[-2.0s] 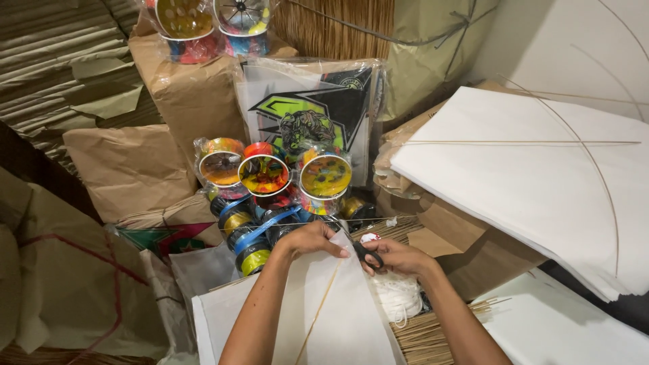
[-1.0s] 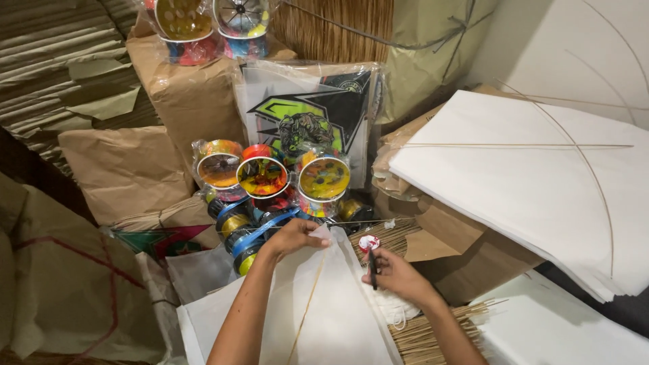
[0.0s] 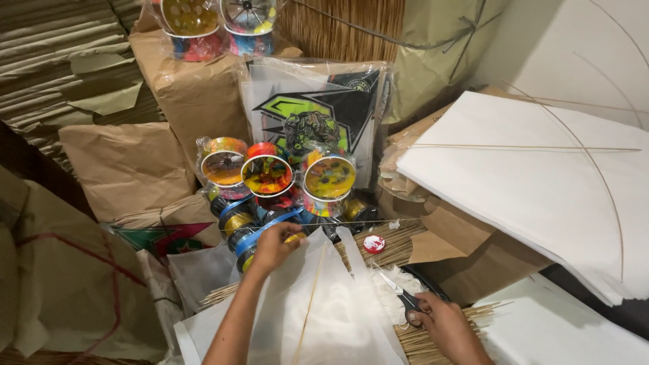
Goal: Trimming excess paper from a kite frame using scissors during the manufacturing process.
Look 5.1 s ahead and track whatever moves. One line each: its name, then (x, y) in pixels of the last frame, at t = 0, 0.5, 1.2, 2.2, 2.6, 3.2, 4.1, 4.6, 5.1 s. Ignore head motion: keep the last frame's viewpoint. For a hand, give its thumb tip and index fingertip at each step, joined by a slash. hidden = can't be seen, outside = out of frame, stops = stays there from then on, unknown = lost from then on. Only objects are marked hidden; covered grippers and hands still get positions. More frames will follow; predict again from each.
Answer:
white paper kite with bamboo frame: (309, 314) (309, 314) (309, 316) (299, 311) (294, 309) (291, 309) (286, 306) stops
left hand: (303, 241)/(301, 229) (314, 243)/(312, 244) (347, 288)/(351, 279) (324, 263)/(318, 260) (307, 254)/(308, 254) (358, 294)/(363, 270) (389, 334)/(383, 316) (387, 329)/(385, 316) (386, 330)/(387, 311)
right hand: (421, 315)/(416, 296) (397, 302)/(402, 308) (356, 295)/(357, 280) (361, 311)/(365, 309) (375, 322)/(379, 311) (385, 316)/(383, 306) (391, 329)/(401, 295) (403, 268)/(401, 262) (367, 255)/(367, 240)

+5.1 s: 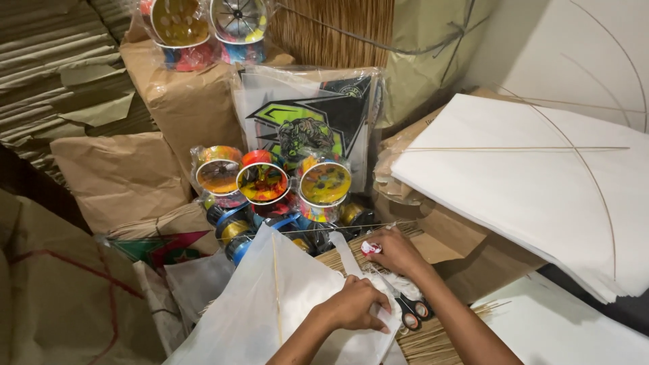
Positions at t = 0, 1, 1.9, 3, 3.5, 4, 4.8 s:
white paper kite with bamboo frame: (286, 312) (286, 312) (287, 316) (285, 318) (285, 319) (286, 320) (304, 319)
left hand: (387, 334)/(388, 314) (390, 336)/(387, 320) (390, 331)/(390, 323) (390, 331)/(391, 324) (389, 329)/(390, 322) (391, 328)/(391, 320) (367, 301)/(366, 296)
right hand: (366, 259)/(366, 243) (373, 256)/(370, 239) (421, 340)/(392, 329) (419, 341)/(396, 323) (426, 330)/(407, 318) (416, 335)/(402, 306) (407, 334)/(410, 305)

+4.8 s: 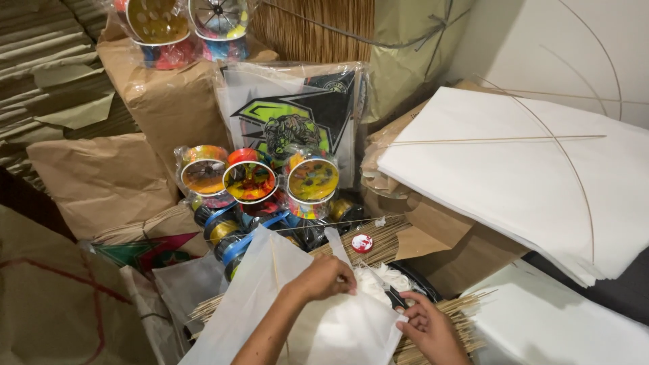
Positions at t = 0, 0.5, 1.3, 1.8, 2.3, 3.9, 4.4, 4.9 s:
white paper kite with bamboo frame: (294, 316) (315, 318) (309, 314) (305, 317) (302, 308) (290, 341) stops
left hand: (357, 295)/(355, 290) (324, 271)/(317, 269) (252, 259)/(251, 255) (246, 284)/(248, 282) (232, 313)/(236, 299) outside/(386, 343) outside/(385, 362) (375, 364)/(388, 345)
right hand: (397, 326)/(399, 297) (410, 299)/(417, 271) (398, 280)/(421, 246) (392, 290)/(423, 253) (393, 267)/(418, 237) outside unknown

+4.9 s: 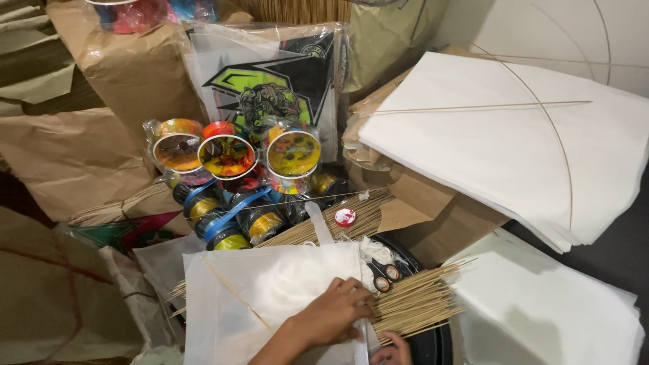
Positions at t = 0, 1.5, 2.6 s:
white paper kite with bamboo frame: (274, 319) (279, 302) (277, 299)
left hand: (359, 338)/(371, 319) (315, 249)/(312, 250) (320, 250)/(313, 254)
right hand: (385, 358)/(383, 331) (350, 250)/(340, 235) (343, 244)/(338, 230)

